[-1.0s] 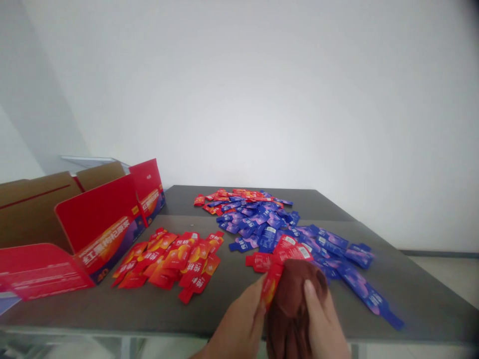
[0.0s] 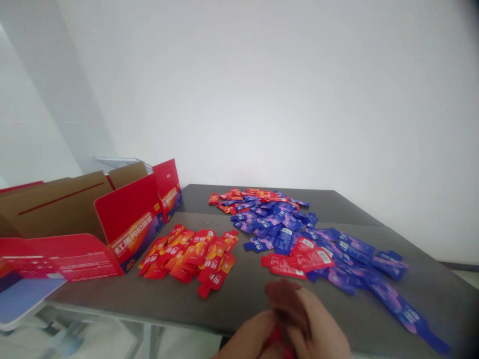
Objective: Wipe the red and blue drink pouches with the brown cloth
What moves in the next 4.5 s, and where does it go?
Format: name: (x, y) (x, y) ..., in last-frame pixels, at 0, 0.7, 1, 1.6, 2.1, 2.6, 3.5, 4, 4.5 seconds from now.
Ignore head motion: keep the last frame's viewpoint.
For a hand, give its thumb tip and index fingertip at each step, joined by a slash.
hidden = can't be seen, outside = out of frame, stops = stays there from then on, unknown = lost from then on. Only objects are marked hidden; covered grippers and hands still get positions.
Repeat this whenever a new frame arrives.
brown cloth: (288, 307) (297, 302) (297, 303) (310, 314) (314, 312) (308, 301) (326, 322) (297, 296) (293, 296)
red drink pouch: (277, 339) (161, 241) (164, 244) hidden hidden hidden hidden hidden hidden
red drink pouch: (284, 266) (284, 266) (284, 266) (288, 266) (272, 267) (285, 320) (267, 313) (237, 303) (180, 272)
left hand: (291, 347)/(303, 341) (160, 243)/(160, 240) (162, 241)/(164, 240) (283, 274)/(284, 257) (263, 277)/(271, 270) (280, 329)/(289, 300) (267, 327)/(281, 330) (241, 323)/(251, 329) (183, 260)/(177, 260)
right hand: (288, 306)/(288, 288) (302, 290)/(305, 282) (302, 292)/(306, 283) (328, 297)/(332, 290) (330, 297)/(336, 291) (308, 286)/(309, 272) (325, 320)/(327, 290) (300, 280)/(304, 271) (297, 282)/(298, 274)

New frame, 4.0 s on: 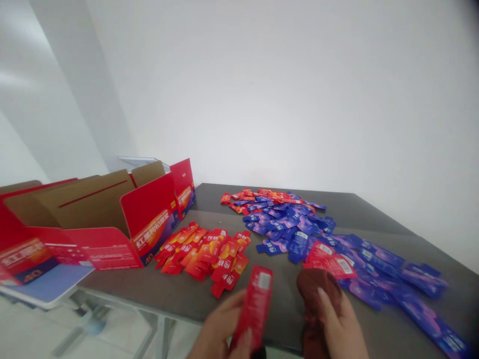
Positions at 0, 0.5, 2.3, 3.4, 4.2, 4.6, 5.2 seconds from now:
brown cloth: (314, 304) (311, 304) (305, 317) (291, 350) (319, 306) (320, 307) (367, 321)
red drink pouch: (254, 307) (195, 269) hidden hidden hidden hidden hidden
red drink pouch: (334, 266) (334, 266) outside (308, 311) (181, 228) (178, 242) hidden
left hand: (257, 327)/(268, 335) (197, 257)/(192, 256) (320, 349)/(324, 331) (305, 354)/(311, 323) (174, 243)/(175, 239) (175, 256)/(181, 241) (294, 261)/(295, 244)
right hand: (319, 288)/(321, 278) (316, 290)/(315, 281) (302, 319)/(301, 292) (310, 354)/(300, 324) (318, 305)/(321, 295) (322, 307)/(324, 296) (375, 303)/(370, 299)

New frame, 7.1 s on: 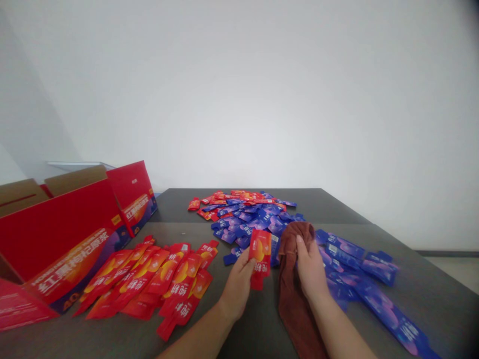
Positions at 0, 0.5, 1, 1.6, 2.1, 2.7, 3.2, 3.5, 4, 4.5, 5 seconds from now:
brown cloth: (292, 279) (286, 293) (287, 297) (290, 307) (284, 301) (292, 300) (292, 295) (286, 281) (282, 283) (276, 286) (269, 307)
red drink pouch: (260, 256) (268, 261) (269, 290) (259, 246) (257, 238) (273, 271) (271, 285) (167, 277) (130, 265) hidden hidden
left hand: (256, 259)/(260, 246) (263, 262)/(266, 263) (275, 278)/(279, 284) (240, 245)/(252, 266) (258, 259)/(262, 257) (274, 282)/(279, 280) (269, 296)/(270, 295) (163, 291)/(160, 284) (128, 273)/(129, 261) (186, 293)/(187, 261) (257, 296)/(263, 282)
right hand: (296, 237)/(296, 230) (280, 243)/(280, 237) (268, 253)/(268, 238) (267, 259)/(263, 243) (271, 250)/(266, 241) (280, 243)/(280, 233) (282, 243)/(282, 237) (283, 244)/(281, 237) (278, 247)/(276, 239) (264, 251)/(263, 242) (246, 237)/(245, 224)

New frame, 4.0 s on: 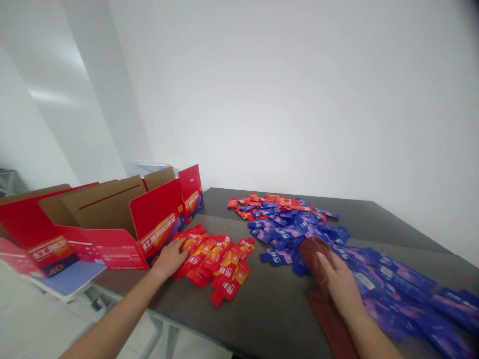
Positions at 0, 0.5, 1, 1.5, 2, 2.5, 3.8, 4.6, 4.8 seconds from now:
brown cloth: (320, 289) (313, 290) (307, 310) (307, 314) (309, 310) (300, 296) (294, 281) (296, 293) (296, 290)
bunch of blue drink pouches: (289, 227) (289, 227) (282, 227) (298, 232) (326, 238) (302, 225) (326, 231) stops
left hand: (188, 249)/(188, 240) (233, 272)/(233, 247) (293, 295)/(299, 283) (290, 298)/(298, 283) (291, 295)/(298, 283) (293, 299)/(299, 283) (287, 286)/(286, 269) stops
right hand: (317, 253)/(314, 246) (303, 254)/(300, 245) (283, 238)/(282, 226) (277, 247)/(274, 240) (299, 243)/(300, 233) (258, 223)/(259, 212) (243, 213)/(246, 201) (254, 221)/(255, 216) (259, 221)/(260, 218)

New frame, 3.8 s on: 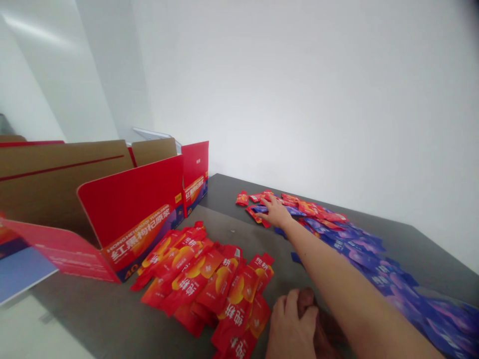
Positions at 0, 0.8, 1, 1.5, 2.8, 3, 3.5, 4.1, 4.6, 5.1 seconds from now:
brown cloth: (320, 324) (330, 353) (328, 345) (328, 344) outside outside outside outside outside outside
red drink pouch: hidden hidden hidden hidden (303, 224) (333, 263) outside outside outside outside
red drink pouch: hidden (266, 220) (274, 228) (275, 229) (284, 251) stops
left hand: (322, 344)/(317, 311) (326, 346)/(324, 314) (326, 350)/(320, 314) (327, 352)/(323, 316) (317, 340)/(322, 314) (316, 335)/(323, 313) (317, 344)/(318, 311) (314, 338)/(320, 322) outside outside
right hand: (257, 214)/(262, 199) (269, 226)/(270, 220) (276, 228)/(276, 224) (277, 235)/(277, 227) (311, 237)/(304, 223) (376, 292)/(350, 264) outside outside outside outside

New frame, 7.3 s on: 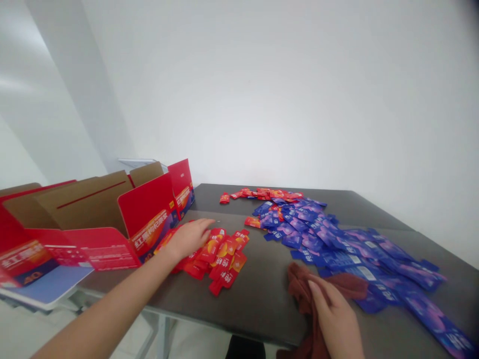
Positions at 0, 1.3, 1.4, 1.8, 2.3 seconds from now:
brown cloth: (308, 299) (311, 306) (318, 311) (326, 355) outside
red drink pouch: (253, 222) (263, 247) (270, 270) (304, 343) (308, 321)
left hand: (209, 230)/(214, 222) (263, 250)/(270, 251) (271, 275)/(277, 272) outside/(321, 355) outside/(294, 303)
right hand: (309, 284)/(305, 279) (318, 278)/(310, 275) (328, 285)/(323, 273) (308, 284)/(304, 274) (326, 310)/(307, 310)

